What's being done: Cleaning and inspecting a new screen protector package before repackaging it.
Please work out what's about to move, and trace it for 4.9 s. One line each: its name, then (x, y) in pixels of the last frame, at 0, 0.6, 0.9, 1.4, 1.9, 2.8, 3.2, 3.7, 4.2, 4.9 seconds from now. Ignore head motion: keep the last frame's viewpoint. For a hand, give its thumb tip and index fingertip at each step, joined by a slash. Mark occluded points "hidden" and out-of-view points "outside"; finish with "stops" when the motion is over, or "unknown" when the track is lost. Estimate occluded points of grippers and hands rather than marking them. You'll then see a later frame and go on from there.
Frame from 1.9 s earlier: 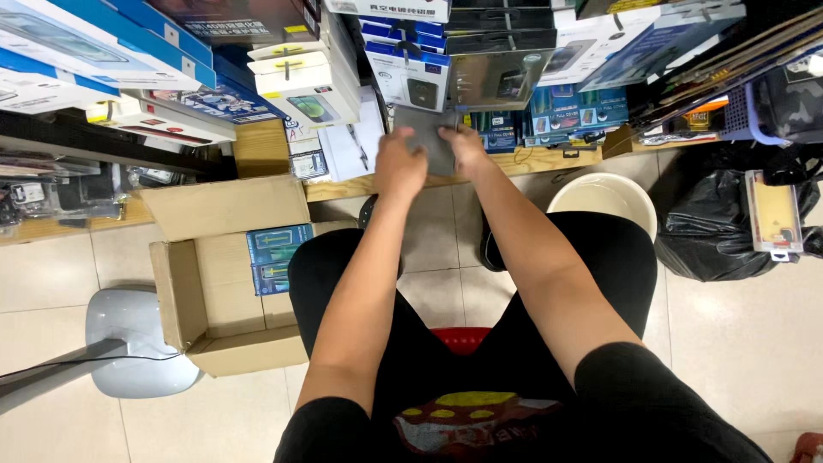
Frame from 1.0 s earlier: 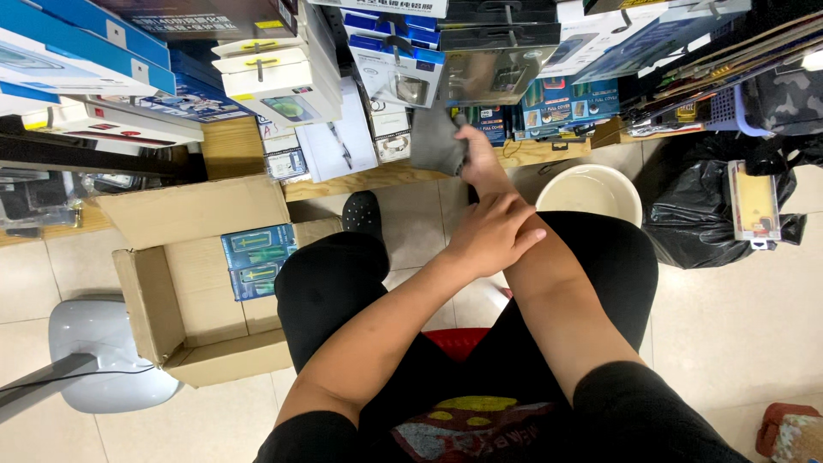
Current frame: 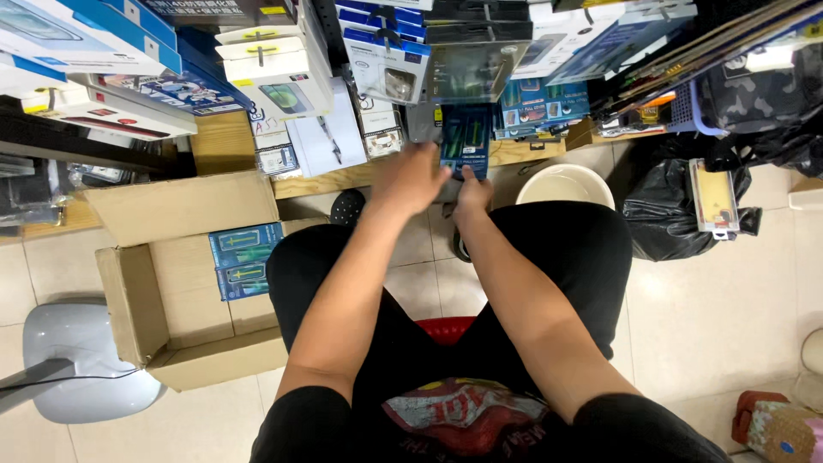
gray cleaning cloth: hidden (420, 210) (417, 190) (455, 202) (478, 123) (506, 103) (450, 107) (407, 175) (445, 166) (421, 134)
blue screen protector package: (465, 139) (358, 127) (363, 110) (351, 109) (408, 134) (407, 124) (435, 171) (394, 112) (345, 112) (422, 152)
left hand: (449, 178)/(441, 161) (377, 125)/(347, 86) (364, 113)/(361, 84) (319, 107)/(379, 81) (352, 142)/(431, 98) (378, 144)/(408, 79) (391, 124)/(444, 118) (337, 103)/(419, 76) (291, 103)/(350, 60) (372, 139)/(419, 102)
right hand: (464, 166)/(465, 172) (391, 221)/(405, 194) (383, 207)/(385, 175) (432, 178)/(435, 149) (479, 129)/(522, 44) (509, 90)/(514, 89) (426, 151)/(426, 89) (382, 232)/(357, 183) (465, 160)/(453, 147) (402, 205)/(385, 143)

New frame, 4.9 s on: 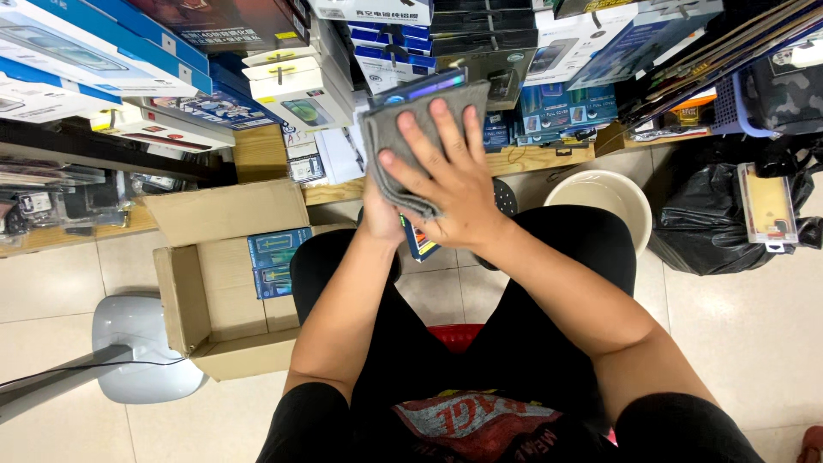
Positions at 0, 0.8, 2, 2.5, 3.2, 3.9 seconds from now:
gray cleaning cloth: (418, 144) (470, 151) (423, 206) (427, 155) (385, 240) (416, 124)
blue screen protector package: (418, 161) (340, 126) (404, 174) (422, 179) (362, 140) (427, 194)
left hand: (374, 149)/(421, 113) (301, 115)/(347, 85) (377, 123)/(396, 102) (402, 119)/(416, 105) (329, 114)/(366, 95) (387, 140)/(417, 113)
right hand: (400, 211)/(384, 153) (499, 137)/(487, 123) (428, 248)/(405, 215) (439, 199)/(416, 148) (410, 276)/(376, 235) (415, 188)/(407, 120)

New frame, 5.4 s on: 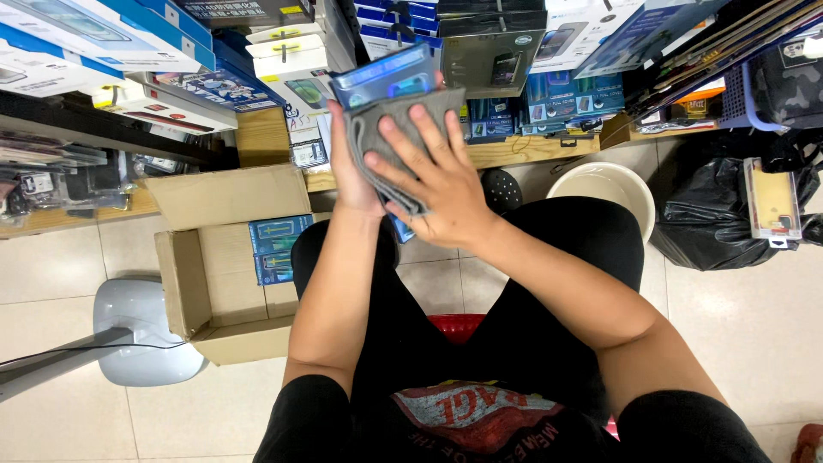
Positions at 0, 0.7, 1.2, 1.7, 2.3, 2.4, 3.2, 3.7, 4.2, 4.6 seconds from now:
gray cleaning cloth: (401, 144) (495, 136) (445, 143) (431, 201) (490, 100) (475, 114) (453, 149) (458, 132) (459, 147) (495, 108)
blue screen protector package: (392, 122) (353, 121) (407, 154) (329, 115) (426, 155) (416, 140) (337, 108) (438, 159) (436, 170) (454, 152)
left hand: (332, 104)/(404, 80) (312, 84)/(342, 86) (365, 97)/(389, 98) (272, 92)/(303, 69) (381, 123)/(403, 101) (365, 123)/(384, 93) (267, 121)/(286, 54) (461, 188)/(455, 103) (473, 213)/(456, 111) (477, 208)/(464, 114)
right hand: (387, 204)/(369, 152) (535, 116)/(521, 101) (459, 189)/(436, 132) (458, 231)/(430, 201) (498, 125)/(477, 67) (478, 143)/(464, 81) (456, 128)/(453, 136) (477, 179)/(459, 124) (482, 206)/(449, 160) (505, 137)/(477, 99)

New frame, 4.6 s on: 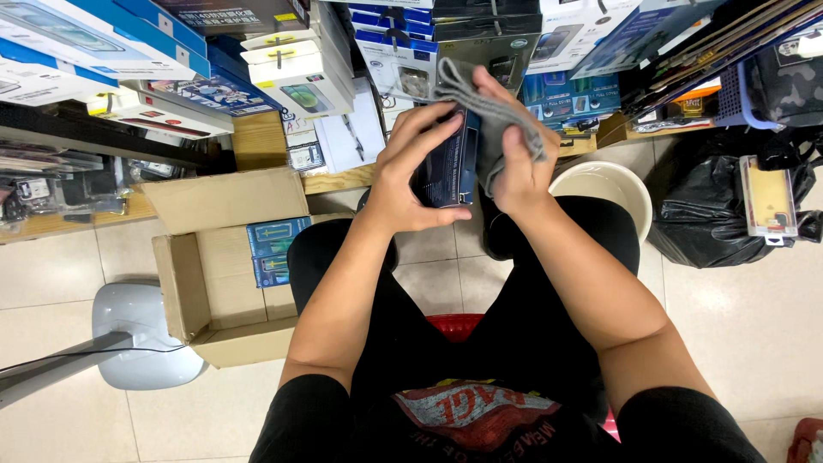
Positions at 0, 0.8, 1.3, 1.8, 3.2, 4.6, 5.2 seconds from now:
gray cleaning cloth: (489, 113) (478, 113) (486, 103) (407, 172) (421, 132) (442, 142) (445, 131)
blue screen protector package: (449, 157) (448, 160) (374, 133) (368, 141) (348, 130) (333, 109) (317, 118)
left hand: (472, 213)/(458, 118) (480, 200)/(450, 116) (283, 119)/(323, 104) (314, 121)/(352, 102) (272, 138)/(326, 90) (401, 129)/(395, 103) (403, 127)/(375, 96)
right hand: (499, 142)/(471, 104) (491, 145)/(464, 107) (492, 107)/(505, 77) (400, 209)/(399, 151) (430, 163)/(419, 123) (440, 179)/(428, 135) (456, 166)/(435, 124)

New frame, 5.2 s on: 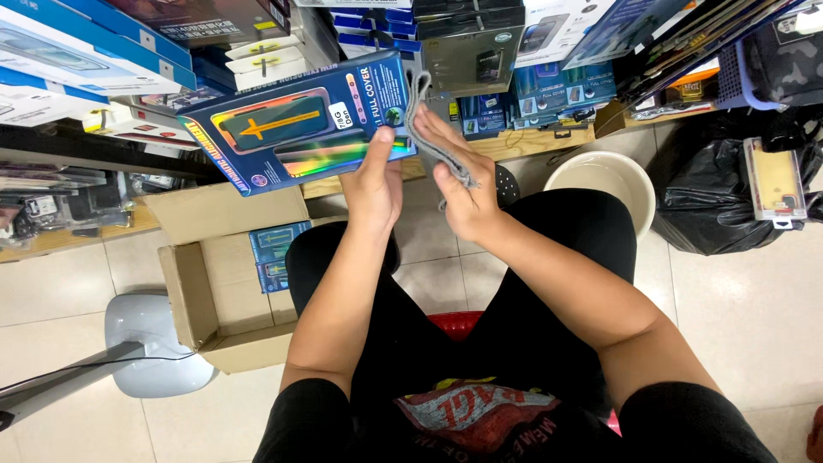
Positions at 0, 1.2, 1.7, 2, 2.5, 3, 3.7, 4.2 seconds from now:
gray cleaning cloth: (430, 131) (484, 103) (465, 195) (443, 141) (473, 135) (468, 109) (468, 104) (500, 81)
blue screen protector package: (302, 125) (394, 136) (446, 103) (399, 110) (424, 119) (439, 160) (443, 158) (354, 117)
left hand: (389, 129)/(359, 99) (433, 141)/(425, 128) (452, 178)/(411, 87) (445, 183)/(388, 80) (453, 168)/(400, 76) (447, 197)/(441, 116) (449, 194)/(444, 113) (387, 172)/(350, 76)
right hand: (442, 166)/(420, 125) (513, 79)/(512, 80) (443, 127)/(430, 130) (448, 120)/(433, 134) (484, 116)/(451, 121) (488, 166)/(460, 117) (493, 155)/(460, 113) (546, 54)/(517, 60)

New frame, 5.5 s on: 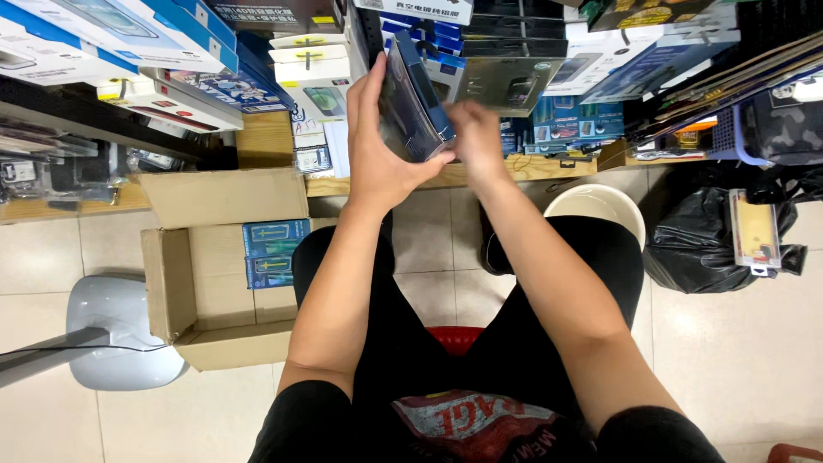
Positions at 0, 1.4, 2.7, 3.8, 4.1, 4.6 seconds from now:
blue screen protector package: (414, 100) (409, 132) (401, 128) (402, 67) (401, 84) (398, 112)
left hand: (450, 152)/(380, 59) (345, 97)/(397, 108) (333, 86)/(396, 97) (478, 79)/outside (426, 45)/(286, 15) (307, 69)/(315, 87)
right hand: (455, 123)/(445, 128) (455, 152)/(456, 144) (474, 150)/(460, 159) (463, 143)/(454, 123) (464, 132)/(462, 117) (479, 132)/(483, 127)

